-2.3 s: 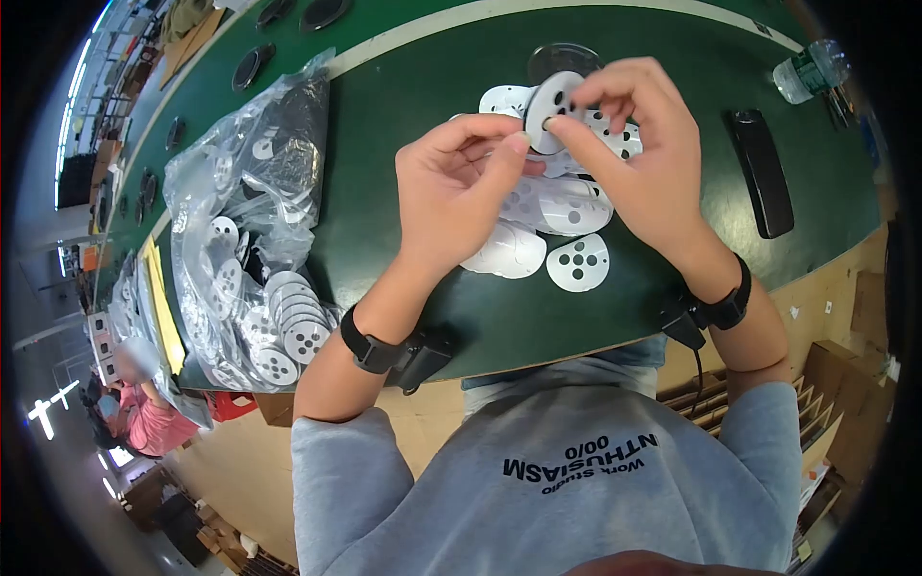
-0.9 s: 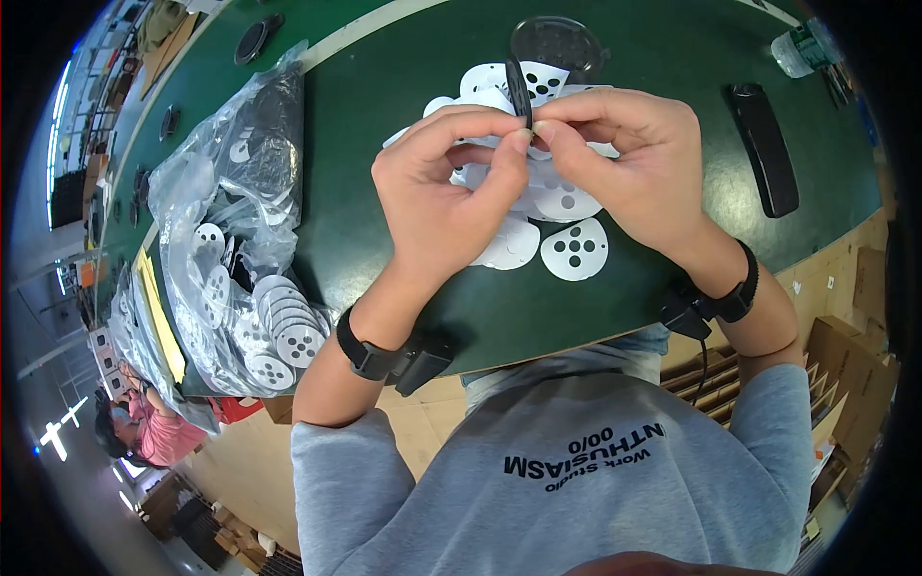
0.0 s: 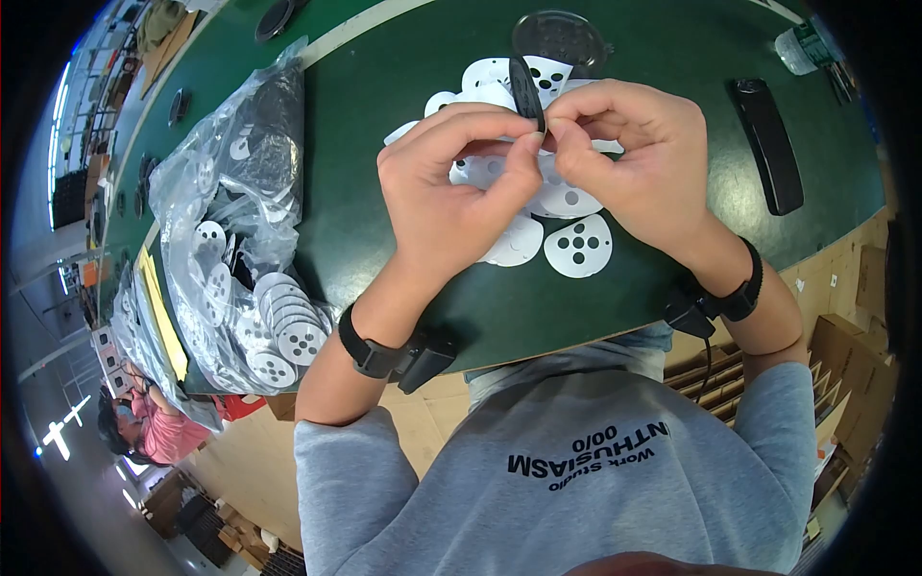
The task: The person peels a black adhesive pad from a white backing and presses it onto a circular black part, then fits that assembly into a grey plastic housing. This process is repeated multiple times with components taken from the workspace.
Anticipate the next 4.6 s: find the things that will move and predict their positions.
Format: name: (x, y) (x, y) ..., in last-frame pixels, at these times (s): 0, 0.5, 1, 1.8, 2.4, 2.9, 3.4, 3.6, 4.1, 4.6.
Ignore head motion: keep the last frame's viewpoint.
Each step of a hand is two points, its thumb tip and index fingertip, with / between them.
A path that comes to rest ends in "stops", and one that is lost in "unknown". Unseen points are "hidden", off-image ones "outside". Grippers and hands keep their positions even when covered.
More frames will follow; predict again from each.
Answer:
black adhesive pad: (527, 95) (526, 97) (533, 126) (584, 62) outside outside (515, 98) (516, 91) stops
round grey plastic housing: (559, 42) (559, 42) (559, 42) (567, 37) (570, 36) outside (485, 111) stops
left hand: (527, 143)/(524, 125) (530, 143)/(527, 126) (524, 138)/(518, 128) (523, 93)/(573, 120) (598, 62)/(552, 5) outside (473, 147)/(458, 54) (493, 173)/(465, 67) (517, 182)/(467, 90) (516, 187)/(466, 91)
right hand: (558, 134)/(556, 123) (559, 138)/(556, 122) (560, 145)/(570, 139) (585, 122)/(632, 67) outside outside (532, 158)/(527, 83) (531, 153)/(530, 79) (547, 131)/(534, 69) (543, 135)/(533, 67)

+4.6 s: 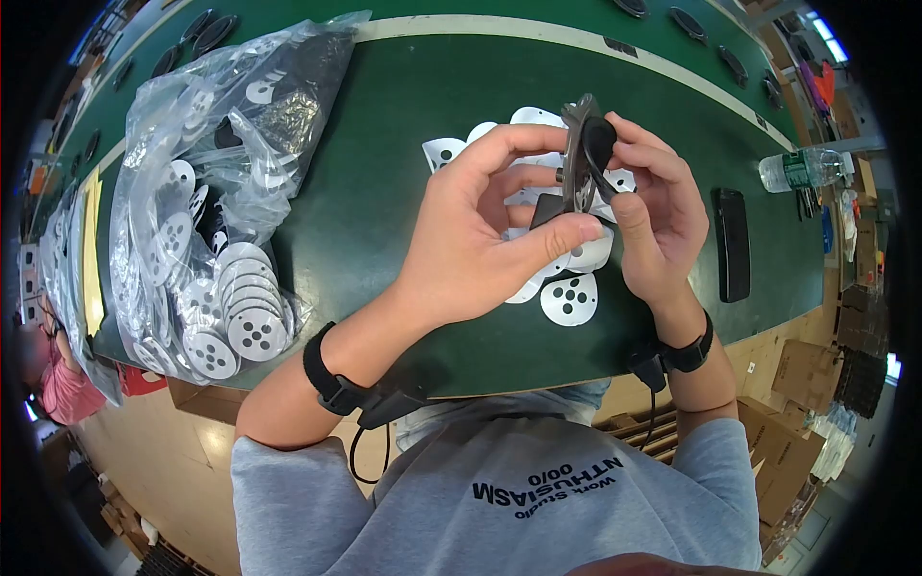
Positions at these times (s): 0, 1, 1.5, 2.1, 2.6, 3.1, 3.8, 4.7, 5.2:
black adhesive pad: (598, 153) (557, 161) (534, 157) (549, 176) (555, 186) (522, 169) (507, 167) (547, 172) (550, 182)
round grey plastic housing: (576, 158) (561, 158) (545, 153) (549, 173) (548, 165) (535, 157) (516, 164) (546, 163) (549, 174)
left hand: (593, 234)/(574, 140) (587, 232)/(574, 155) (569, 201)/(556, 149) (578, 200)/(562, 184) (555, 191)/(544, 174) (546, 175)/(540, 162) (556, 181)/(546, 160) (568, 200)/(543, 190) (561, 191)/(558, 153)
right hand: (610, 199)/(622, 144) (586, 217)/(616, 159) (616, 196)/(644, 142) (613, 188)/(634, 166) (617, 203)/(629, 185) (620, 191)/(645, 166) (636, 177)/(660, 150) (621, 185)/(609, 146) (616, 190)/(600, 155)

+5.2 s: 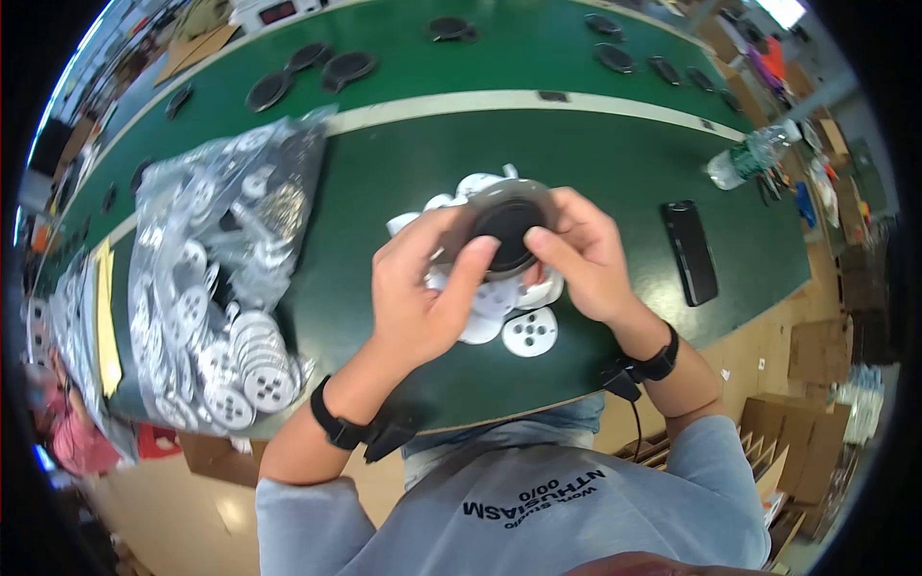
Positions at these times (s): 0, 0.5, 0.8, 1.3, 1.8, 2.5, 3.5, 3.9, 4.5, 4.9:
black adhesive pad: (506, 235) (575, 111) (578, 66) (578, 66) (578, 66) hidden hidden hidden hidden hidden
round grey plastic housing: (503, 228) (570, 112) (578, 67) (578, 67) (578, 67) hidden hidden hidden hidden hidden
pile of white paper backings: (493, 274) (493, 274) (493, 274) (493, 274) (493, 274) (523, 273) (547, 238) (316, 245) (228, 486) (236, 442)
white paper backing with holes: hidden hidden hidden hidden hidden hidden (565, 191) (537, 195) (551, 193) (586, 172)
left hand: (483, 245)/(479, 215) (488, 246)/(492, 249) (399, 197)/(390, 202) (250, 229)/(224, 190) (234, 252)/(214, 228) (521, 334)/(511, 181) (532, 234)/(533, 219) (313, 251)/(308, 215) (219, 486)/(219, 483) (225, 443)/(244, 460)
right hand: (530, 233)/(517, 208) (618, 143)/(602, 124) (586, 158)/(574, 135) (555, 185)/(553, 151) (537, 213)/(545, 171) (519, 247)/(500, 208) (604, 160)/(590, 169) (539, 217)/(544, 194) (563, 199)/(560, 192) (590, 181)/(589, 173)

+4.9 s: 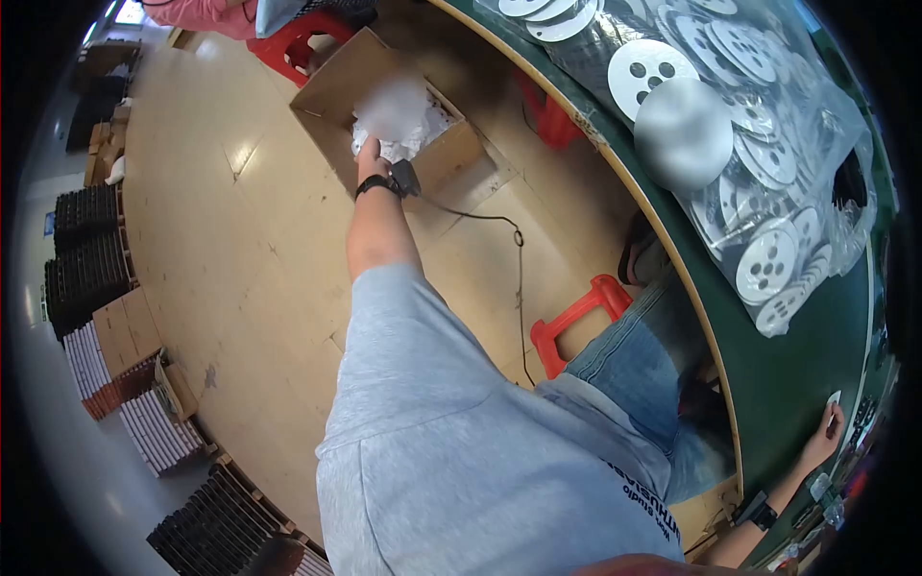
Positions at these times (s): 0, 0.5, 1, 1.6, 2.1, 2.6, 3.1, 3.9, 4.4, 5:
pile of white paper backings: (386, 132) (456, 140) (456, 140) (456, 140) hidden hidden hidden hidden hidden hidden
white paper backing with holes: (834, 403) (810, 377) (590, 234) hidden hidden hidden hidden hidden hidden hidden
black adhesive pad: hidden hidden hidden hidden hidden hidden (832, 179) (862, 347) (858, 401) (856, 394)
white paper backing with holes: hidden hidden hidden hidden hidden hidden hidden (853, 322) (850, 379) (843, 371)
left hand: (379, 122)/(365, 153) (582, 261)/(576, 252) (579, 252)/(578, 242) (446, 99)/(451, 100) (844, 199)/(841, 170) (832, 174)/(858, 168) (829, 183)/(829, 158) (874, 343)/(866, 331) (849, 400)/(851, 392) (842, 402)/(847, 395)
right hand: (831, 409)/(833, 405) (812, 390)/(823, 377) (789, 409)/(801, 391) (802, 391)/(803, 389) (842, 379)/(834, 374) (838, 381)/(832, 378) (837, 379)/(830, 376) (853, 383)/(848, 374) (852, 416)/(857, 415) (846, 416)/(851, 410)

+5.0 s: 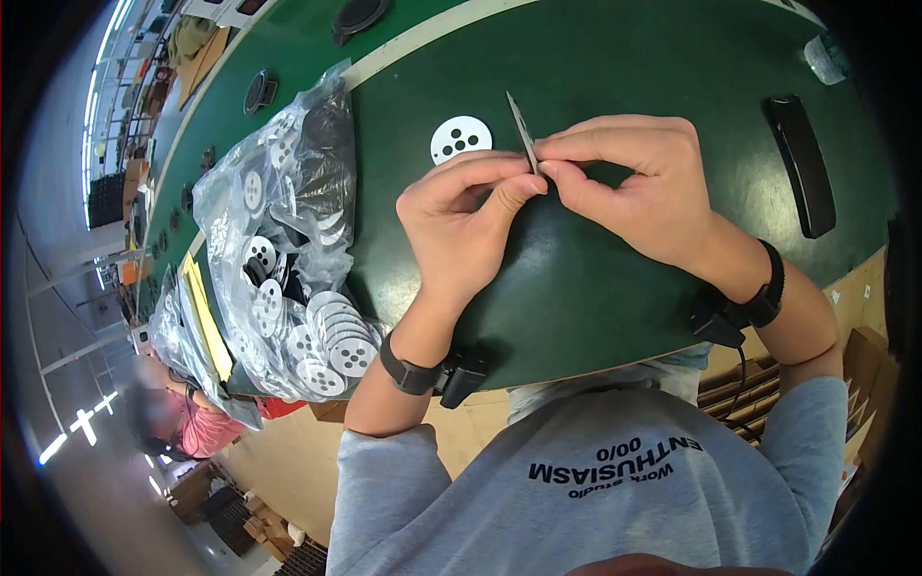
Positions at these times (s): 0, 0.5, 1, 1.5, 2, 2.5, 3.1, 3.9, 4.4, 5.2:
black adhesive pad: (521, 132) (523, 135) (531, 141) (528, 132) (425, 109) (563, 105) (575, 44) (583, 97) (535, 134) (538, 136)
white paper backing with holes: (523, 132) (522, 135) (526, 139) (524, 129) (580, 93) (570, 155) stops
round grey plastic housing: hidden hidden hidden hidden hidden (163, 181) (236, 114) (470, 145) (322, 284) (360, 245)
left hand: (534, 176)/(524, 162) (535, 180)/(525, 165) (542, 182)/(531, 170) (539, 175)/(529, 160) (384, 132)/(404, 134) (486, 134)/(548, 164) (264, 108)/(242, 122) (486, 170)/(444, 101) (533, 230)/(483, 154) (543, 231)/(497, 160)
right hand: (558, 167)/(549, 148) (561, 173)/(554, 156) (564, 174)/(559, 160) (563, 175)/(565, 161) (600, 84)/(612, 81) (615, 101)/(562, 82) (604, 15)/(577, 30) (604, 171)/(594, 79) (560, 189)/(539, 116) (560, 185)/(544, 119)

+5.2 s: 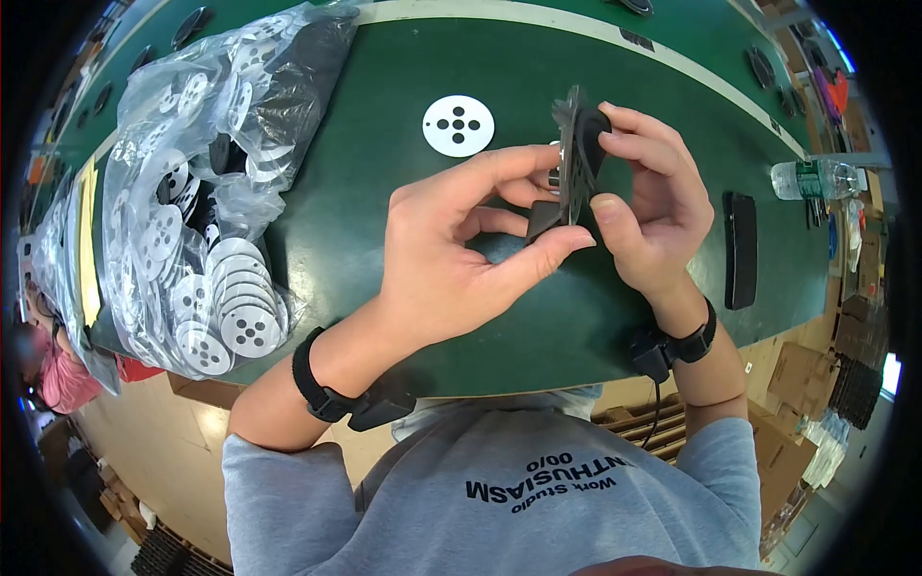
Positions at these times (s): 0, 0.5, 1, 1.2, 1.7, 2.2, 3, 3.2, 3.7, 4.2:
black adhesive pad: (594, 148) (590, 149) (592, 154) (595, 158) (593, 156) (564, 166) hidden hidden hidden hidden
white-backed adhesive pad: (458, 125) (458, 125) (458, 125) (458, 125) (458, 125) (458, 125) (458, 125) (473, 137) (507, 158) (476, 160)
round grey plastic housing: (572, 158) (570, 157) (616, 171) (650, 175) (688, 178) (676, 184) hidden hidden hidden hidden
left hand: (565, 238)/(552, 152) (563, 238)/(550, 153) (564, 238)/(553, 152) (574, 233)/(562, 155) (568, 225)/(548, 140) (527, 171)/(519, 164) (484, 172)/(478, 103) (489, 183)/(495, 127) (497, 149)/(493, 132) (481, 168)/(464, 108)
right hand: (590, 200)/(610, 137) (584, 202)/(606, 138) (576, 202)/(602, 144) (575, 206)/(606, 147) (581, 194)/(605, 142) (606, 161)/(596, 146) (590, 177)/(596, 133) (580, 195)/(579, 168) (594, 175)/(603, 155) (570, 199)/(570, 183)

